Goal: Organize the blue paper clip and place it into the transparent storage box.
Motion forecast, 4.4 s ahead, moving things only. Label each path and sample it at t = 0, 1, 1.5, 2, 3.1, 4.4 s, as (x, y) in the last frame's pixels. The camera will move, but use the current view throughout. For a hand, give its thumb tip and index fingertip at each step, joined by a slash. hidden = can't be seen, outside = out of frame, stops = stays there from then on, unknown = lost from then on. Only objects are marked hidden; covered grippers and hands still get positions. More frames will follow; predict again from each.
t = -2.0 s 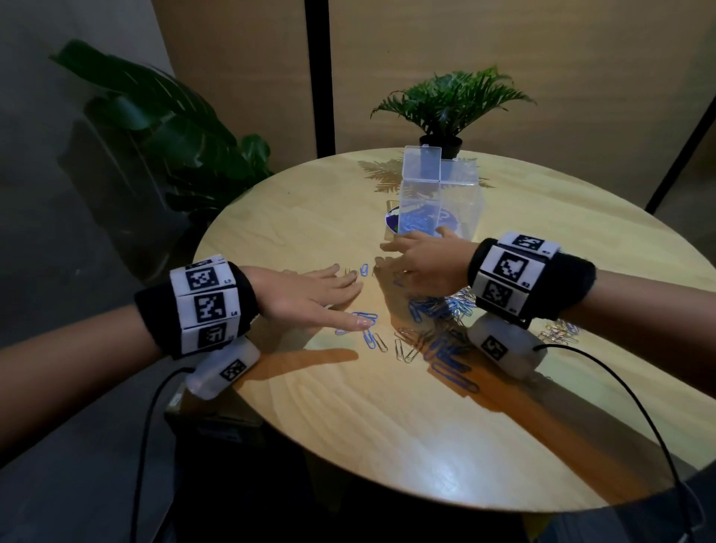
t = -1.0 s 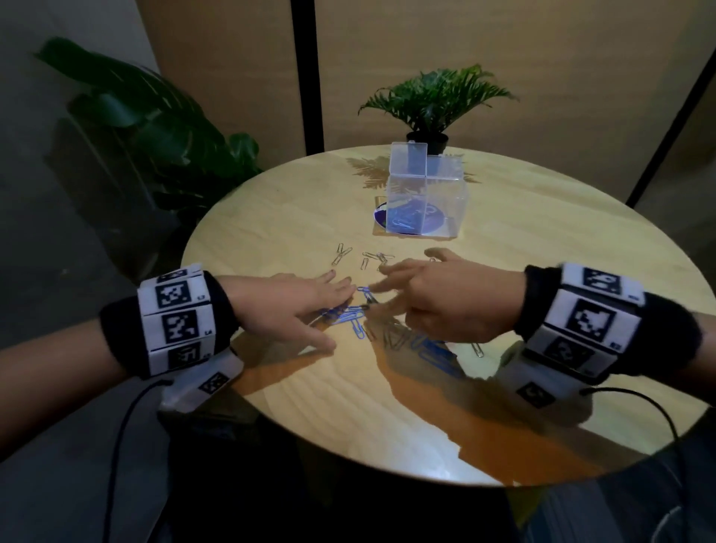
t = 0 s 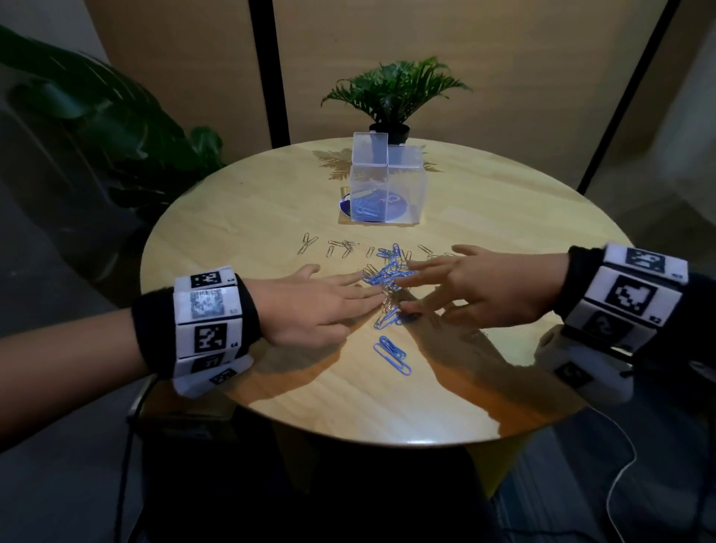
bunch of blue paper clips: (318, 292) (313, 290) (313, 290) (313, 290) (325, 294) (368, 327)
pile of blue and silver paper clips: (390, 273) (387, 262) (389, 264) (391, 251) stops
left hand: (348, 326)/(385, 297) (338, 356)/(391, 338) (354, 354)/(385, 310) (368, 363)/(385, 299) (289, 324)/(324, 288) (349, 334)/(352, 281)
right hand: (440, 315)/(398, 313) (430, 306)/(388, 290) (446, 290)/(398, 292) (412, 304)/(382, 301) (376, 305)/(339, 315) (396, 336)/(398, 298)

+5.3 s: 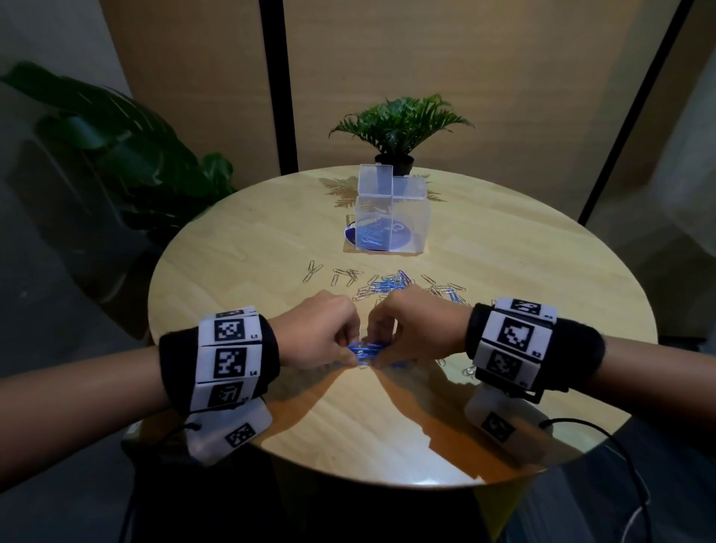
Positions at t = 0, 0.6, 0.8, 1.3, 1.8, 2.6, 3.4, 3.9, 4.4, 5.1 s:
bunch of blue paper clips: (365, 352) (382, 175) (373, 186) (373, 233) stops
pile of blue and silver paper clips: (388, 284) (388, 284) (388, 284) (388, 284) (388, 284) (399, 294) (401, 290) (408, 293) (415, 294) (411, 289)
blue paper clip: hidden (347, 360) (347, 360) (347, 360) (350, 354) (360, 349) stops
left hand: (360, 360)/(351, 351) (359, 222)/(354, 225) (362, 178)/(356, 173) (378, 190)/(369, 187) (329, 374)/(355, 364) (344, 318)/(367, 311) (369, 376)/(395, 337) (390, 350)/(413, 297) (364, 365)/(393, 312) (390, 339)/(396, 281)
right hand: (371, 363)/(371, 345) (380, 190)/(386, 188) (369, 198)/(380, 194) (408, 177)/(407, 181) (408, 340)/(375, 339) (445, 338)/(415, 304) (461, 364)/(427, 323) (445, 377)/(415, 330) (436, 398)/(404, 349) (436, 341)/(459, 325)

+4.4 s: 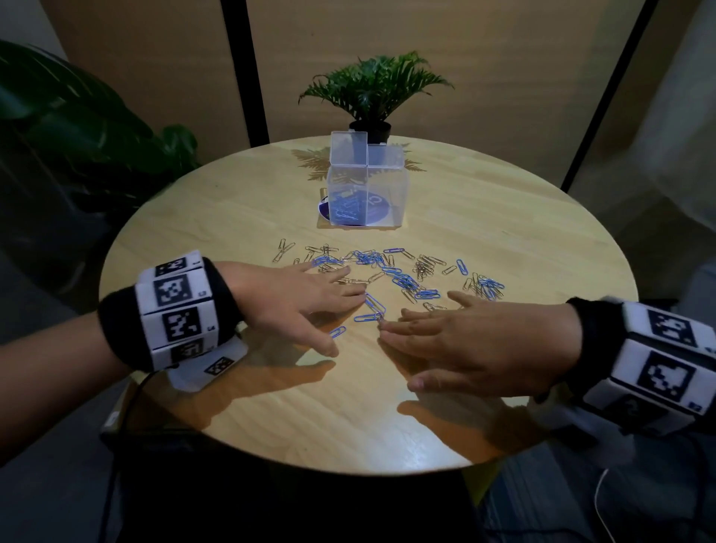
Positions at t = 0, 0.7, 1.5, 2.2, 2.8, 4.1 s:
pile of blue and silver paper clips: (390, 272) (387, 267) (370, 258) (353, 257) stops
left hand: (338, 351)/(368, 292) (366, 321)/(372, 259) (367, 294)/(350, 260) (330, 344)/(345, 292) (323, 354)/(334, 284) (318, 346)/(333, 281)
right hand: (413, 383)/(379, 331) (413, 322)/(438, 302) (391, 286)/(377, 256) (394, 305)/(355, 290) (377, 310)/(344, 287) (398, 290)/(354, 282)

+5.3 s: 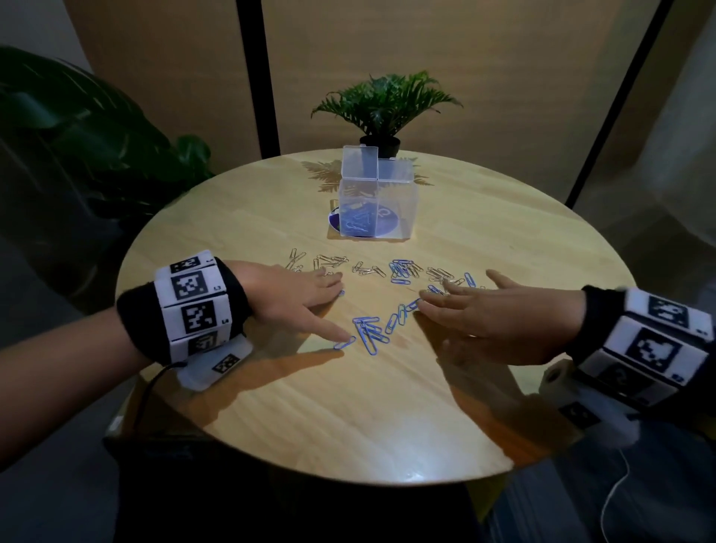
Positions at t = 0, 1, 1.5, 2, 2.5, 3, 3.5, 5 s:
blue paper clip: hidden hidden hidden hidden (361, 228) (364, 207) (365, 201) (377, 213)
left hand: (345, 337)/(344, 283) (324, 386)/(351, 313) (338, 304)/(325, 292) (361, 301)/(350, 298) (353, 231)/(358, 234) (351, 202)/(359, 212) (355, 189)/(353, 208) (362, 213)/(360, 220)
right hand: (450, 343)/(419, 304) (376, 307)/(334, 294) (361, 292)/(347, 289) (398, 268)/(380, 265) (367, 237)/(363, 223) (380, 208)/(371, 206) (388, 203)/(373, 199) (395, 201)/(387, 203)

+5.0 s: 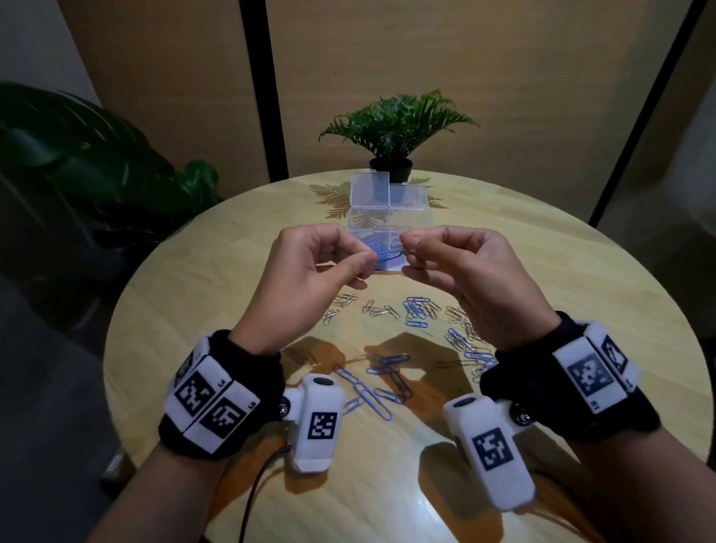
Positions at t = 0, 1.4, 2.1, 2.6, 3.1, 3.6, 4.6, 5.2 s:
blue paper clip: (389, 255) (370, 271) (378, 251) (381, 282) (396, 292) (378, 292) (383, 365) hidden
silver paper clip: (401, 249) hidden hidden (378, 270) (383, 275) (376, 275) (347, 300) hidden
left hand: (372, 256)/(370, 265) (362, 233)/(354, 260) (360, 247)/(357, 278) (376, 273)/(362, 292) (387, 284)/(375, 303) (367, 276)/(364, 293) (350, 308)/(344, 296) (356, 395)/(348, 373)
right hand: (410, 242)/(400, 243) (381, 278)/(382, 278) (406, 240)/(404, 247) (393, 261)/(379, 256) (384, 258)/(386, 267) (391, 291)/(404, 306) (388, 363)/(397, 361) (371, 400)/(370, 381)

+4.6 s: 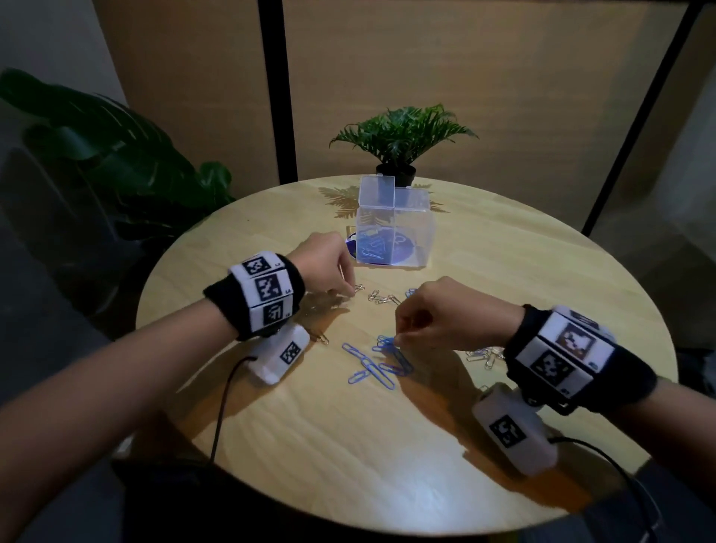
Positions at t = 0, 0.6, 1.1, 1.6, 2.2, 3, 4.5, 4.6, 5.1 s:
bunch of blue paper clips: (379, 363) (374, 364) (396, 278) (381, 216) (376, 245) stops
left hand: (359, 295)/(353, 285) (363, 369)/(357, 351) (349, 345)/(340, 349) (362, 208)/(361, 216) (390, 298)/(413, 285) (391, 348)/(409, 309) (383, 398)/(398, 325) (366, 365)/(377, 297) (366, 395)/(388, 354)
right hand: (393, 340)/(400, 340) (377, 373)/(376, 358) (401, 284)/(401, 283) (377, 224)/(388, 205) (454, 293)/(426, 293) (468, 312)/(446, 291) (450, 335)/(398, 313) (465, 344)/(410, 324) (459, 344)/(414, 316)

